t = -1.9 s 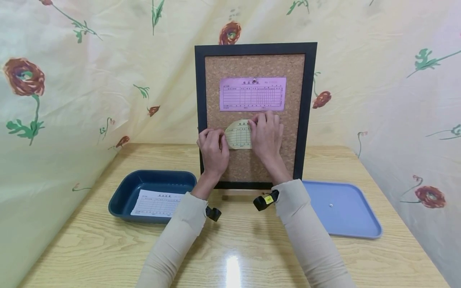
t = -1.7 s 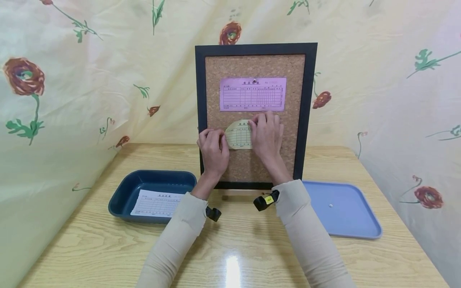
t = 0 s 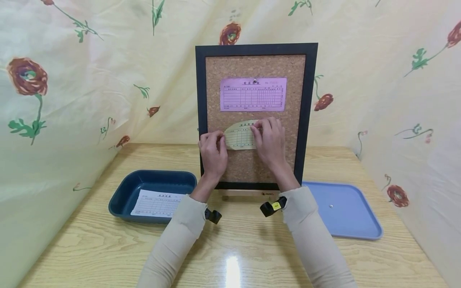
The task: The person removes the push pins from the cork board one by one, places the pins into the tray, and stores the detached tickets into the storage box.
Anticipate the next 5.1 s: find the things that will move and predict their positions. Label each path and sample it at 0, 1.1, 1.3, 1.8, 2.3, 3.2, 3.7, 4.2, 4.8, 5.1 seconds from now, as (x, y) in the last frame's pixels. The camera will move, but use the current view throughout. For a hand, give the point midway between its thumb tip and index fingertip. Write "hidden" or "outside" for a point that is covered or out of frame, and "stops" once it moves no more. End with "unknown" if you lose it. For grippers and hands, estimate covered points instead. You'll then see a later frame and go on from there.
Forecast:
yellow paper ticket: (249, 134) (248, 136) (247, 137) (245, 139) (242, 140) (235, 144) (231, 146) (227, 148) (218, 152) (210, 154)
small metal push pin: (253, 125) (257, 130) (259, 131) (263, 134) (267, 136) (280, 143) (286, 147) (292, 150) (298, 155) (303, 157)
left hand: (231, 135) (228, 137) (227, 137) (225, 139) (223, 141) (214, 145) (210, 147) (205, 149) (196, 152) (188, 155)
right hand: (261, 126) (267, 131) (269, 132) (273, 134) (277, 136) (289, 144) (297, 149) (303, 151) (310, 156) (314, 159)

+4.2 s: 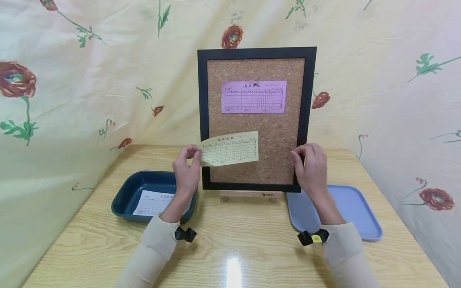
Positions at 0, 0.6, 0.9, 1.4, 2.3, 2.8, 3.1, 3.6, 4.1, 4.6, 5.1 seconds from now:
yellow paper ticket: (228, 149) (217, 153) (209, 155) (196, 159) (173, 168) (163, 174) (158, 178) (148, 185) (160, 209) stops
small metal push pin: (292, 151) (298, 156) (303, 158) (309, 162) (321, 173) (328, 179) (331, 182) (333, 210) stops
left hand: (207, 150) (197, 153) (191, 156) (180, 159) (160, 167) (149, 174) (145, 178) (137, 184) (135, 185) (144, 179) (162, 173)
right hand: (302, 152) (309, 157) (313, 160) (320, 164) (332, 175) (339, 181) (342, 184) (346, 188) (348, 190) (345, 184) (339, 178)

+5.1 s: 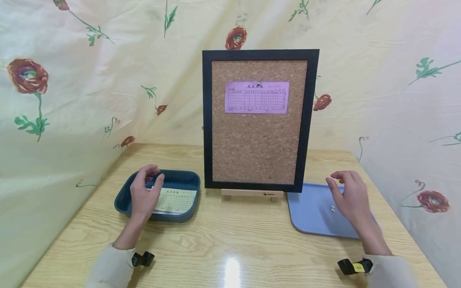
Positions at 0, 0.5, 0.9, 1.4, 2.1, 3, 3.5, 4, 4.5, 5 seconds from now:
left hand: (166, 170) (177, 169) (187, 166) (202, 163) (210, 155) (220, 147) (224, 138) (227, 132) (228, 127) (229, 120)
right hand: (339, 178) (331, 175) (324, 170) (315, 165) (308, 157) (296, 149) (293, 143) (291, 138) (286, 132) (283, 123)

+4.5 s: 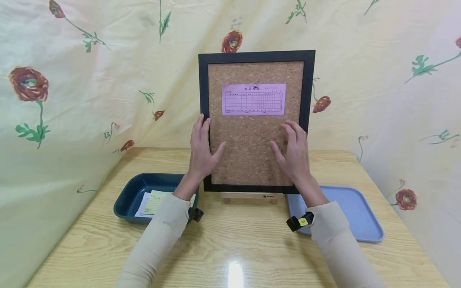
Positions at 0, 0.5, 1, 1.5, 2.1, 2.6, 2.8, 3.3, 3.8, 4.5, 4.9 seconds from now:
left hand: (225, 130) (226, 123) (226, 118) (227, 111) (229, 105) (230, 101) (231, 101) (231, 98) (233, 97) stops
right hand: (284, 133) (281, 124) (279, 119) (278, 113) (276, 106) (274, 101) (274, 100) (270, 97) (268, 94) (266, 92) (265, 91)

